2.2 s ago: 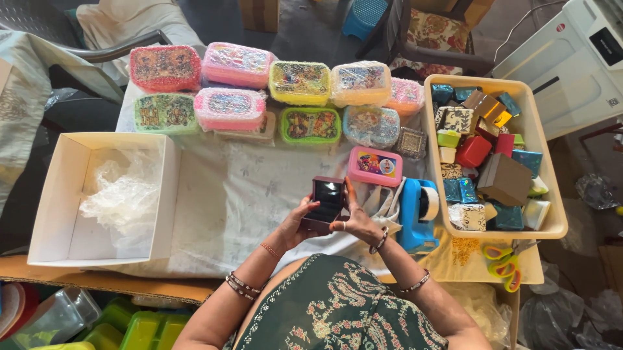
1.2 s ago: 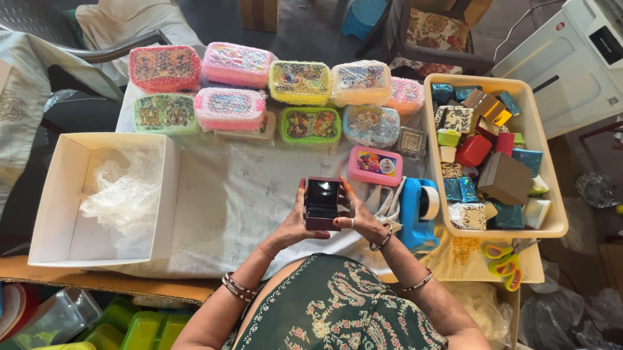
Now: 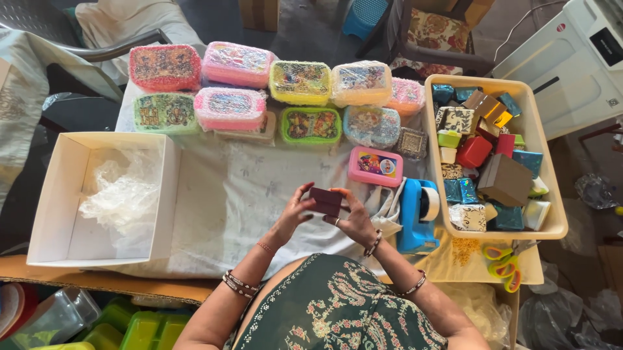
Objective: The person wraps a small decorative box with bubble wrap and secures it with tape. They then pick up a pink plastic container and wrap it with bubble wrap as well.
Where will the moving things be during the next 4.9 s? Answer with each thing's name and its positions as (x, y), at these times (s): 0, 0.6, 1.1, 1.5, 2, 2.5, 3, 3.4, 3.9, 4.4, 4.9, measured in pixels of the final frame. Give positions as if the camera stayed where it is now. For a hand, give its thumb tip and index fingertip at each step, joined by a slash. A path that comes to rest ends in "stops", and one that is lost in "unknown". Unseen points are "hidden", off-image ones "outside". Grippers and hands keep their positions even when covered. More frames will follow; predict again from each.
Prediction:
left hand: (312, 201)/(312, 184) (306, 209)/(306, 185) (316, 206)/(311, 190) (306, 208)/(305, 195) (308, 212)/(310, 205) (294, 214)/(296, 207) (293, 213)/(295, 205) (317, 203)/(312, 187) (335, 220)/(335, 184) stops
right hand: (324, 221)/(332, 191) (333, 199)/(343, 178) (331, 199)/(334, 189) (330, 202)/(340, 183) (332, 208)/(349, 184) (330, 203)/(336, 188) (332, 220)/(336, 190) (361, 238)/(363, 227) (361, 238)/(364, 226) (376, 255)/(379, 248) (465, 308)/(479, 308)

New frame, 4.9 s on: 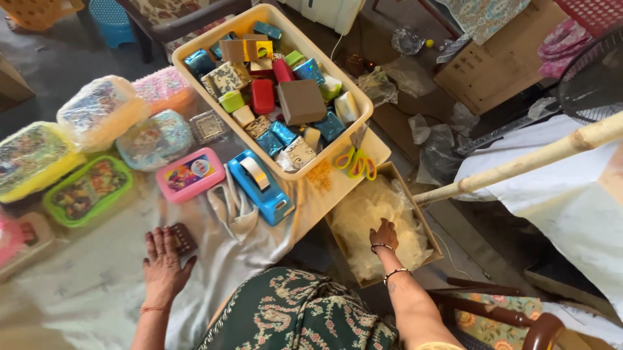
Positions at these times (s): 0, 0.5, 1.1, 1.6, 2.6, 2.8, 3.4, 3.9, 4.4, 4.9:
clear bubble wrap sheet: hidden hidden hidden (424, 197) (261, 238) (268, 243) (239, 234) (260, 229) (255, 230) (210, 262)
clear plastic wrap piece: hidden hidden hidden hidden (302, 236) (305, 239) (398, 219) hidden hidden hidden
left hand: (195, 259)/(165, 227) (200, 261)/(162, 232) (196, 262)/(158, 233) (195, 234)/(171, 210) (240, 239)/(253, 223) (246, 241)/(259, 229) (214, 231)/(224, 221) (244, 219)/(253, 218) (238, 222)/(247, 221) (207, 256)/(212, 248)
right hand: (370, 229)/(380, 220) (358, 243)/(364, 238) (387, 209)/(390, 207) (437, 206)/(447, 202) (295, 265)/(317, 236) (300, 258)/(310, 238) (403, 212)/(405, 212) (391, 240)/(398, 228) (324, 250)/(334, 249) (219, 290)/(212, 246)

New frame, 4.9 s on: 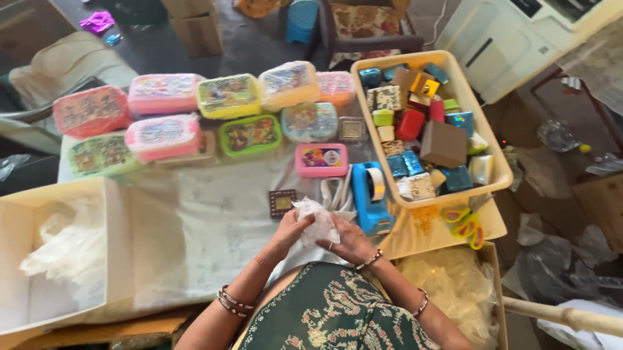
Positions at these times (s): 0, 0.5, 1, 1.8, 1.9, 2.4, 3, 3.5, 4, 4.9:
small maroon decorative box: (282, 203) (282, 203) (282, 203) (282, 203) (282, 203) (282, 203) (282, 203) (282, 203) (281, 200) (438, 172)
clear bubble wrap sheet: (315, 223) (269, 209) (225, 240) (252, 214) (261, 215) (216, 220) (225, 229) (181, 221) (207, 230) (208, 233)
left hand: (313, 217)/(317, 214) (224, 204)/(229, 188) (217, 223)/(224, 225) (195, 213)/(174, 201) (219, 226)/(183, 201) (237, 223)/(248, 217) (224, 213)/(232, 210) (179, 206)/(168, 196) (243, 239)/(233, 226) (246, 236)/(236, 219)
right hand: (318, 247)/(324, 210) (310, 201)/(302, 201) (242, 252)/(239, 241) (304, 212)/(295, 203) (303, 206)/(294, 204) (269, 223)/(263, 209) (252, 249)/(263, 245) (257, 232)/(255, 225) (276, 217)/(275, 190) (430, 172)/(447, 160)

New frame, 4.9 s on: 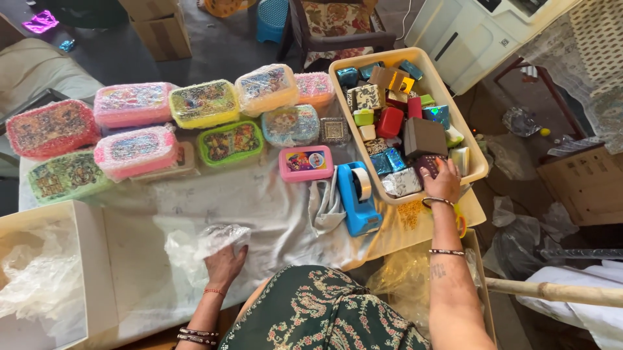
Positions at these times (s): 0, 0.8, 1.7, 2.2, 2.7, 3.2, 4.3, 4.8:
clear bubble wrap sheet: (206, 248) (248, 233) (300, 244) (368, 256) (334, 232) (300, 242) (270, 241) (276, 235)
left hand: (246, 247)/(233, 231) (285, 237)/(287, 239) (303, 254)/(306, 240) (315, 242)/(312, 229) (316, 232)/(311, 215) (241, 215)/(231, 205) (246, 225)/(239, 217) (254, 234)/(250, 217)
right hand: (422, 169)/(438, 157) (283, 248)/(275, 219) (307, 258)/(298, 233) (378, 260)/(383, 254) (345, 216)/(342, 204) (318, 208)/(323, 203) (307, 204)/(307, 207) (305, 202)/(310, 182)

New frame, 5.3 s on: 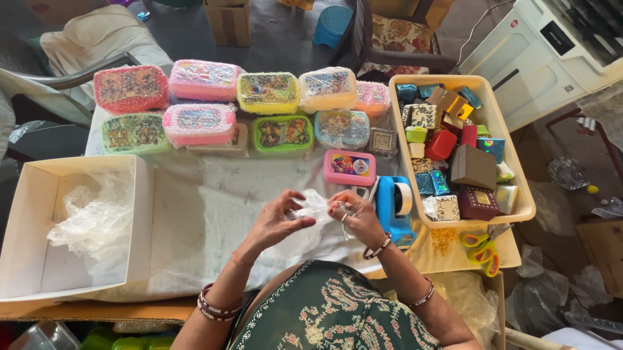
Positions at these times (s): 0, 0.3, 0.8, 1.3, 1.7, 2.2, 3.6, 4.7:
clear bubble wrap sheet: (313, 222) (320, 229) (331, 213) (334, 219) (253, 233) (262, 230) (264, 227) (273, 232)
left hand: (314, 223)/(306, 205) (313, 217)/(304, 226) (307, 209)/(294, 216) (324, 231)/(320, 224) (329, 227)/(323, 224) (330, 226)/(318, 225) (320, 207)/(318, 216) (330, 210)/(335, 223)
right hand: (331, 211)/(331, 205) (340, 195)/(340, 199) (384, 172)/(379, 176) (367, 180)/(367, 185) (333, 203)/(328, 187) (336, 198)/(333, 202) (337, 209)/(349, 201) (342, 223)/(342, 222)

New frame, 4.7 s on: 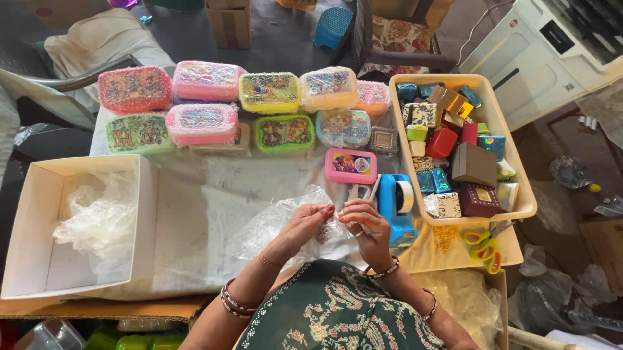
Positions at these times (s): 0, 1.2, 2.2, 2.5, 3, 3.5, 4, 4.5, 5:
clear bubble wrap sheet: (274, 229) (298, 242) (272, 226) (240, 224) (238, 217) (238, 218) (242, 215) (266, 213) (295, 226)
left hand: (331, 208)/(336, 221) (364, 220)/(356, 225) (307, 190)/(309, 198) (282, 191)/(282, 200) (284, 202)/(281, 207) (278, 203)/(273, 207) (283, 205)/(278, 210) (311, 215)/(315, 206) (281, 206)/(271, 179)
right hand: (343, 221)/(343, 219) (362, 207)/(358, 207) (395, 182)/(391, 184) (423, 184)/(424, 186) (420, 210)/(423, 210) (432, 223)/(434, 225) (424, 222)/(416, 232) (296, 232)/(304, 197) (331, 213)/(323, 215)

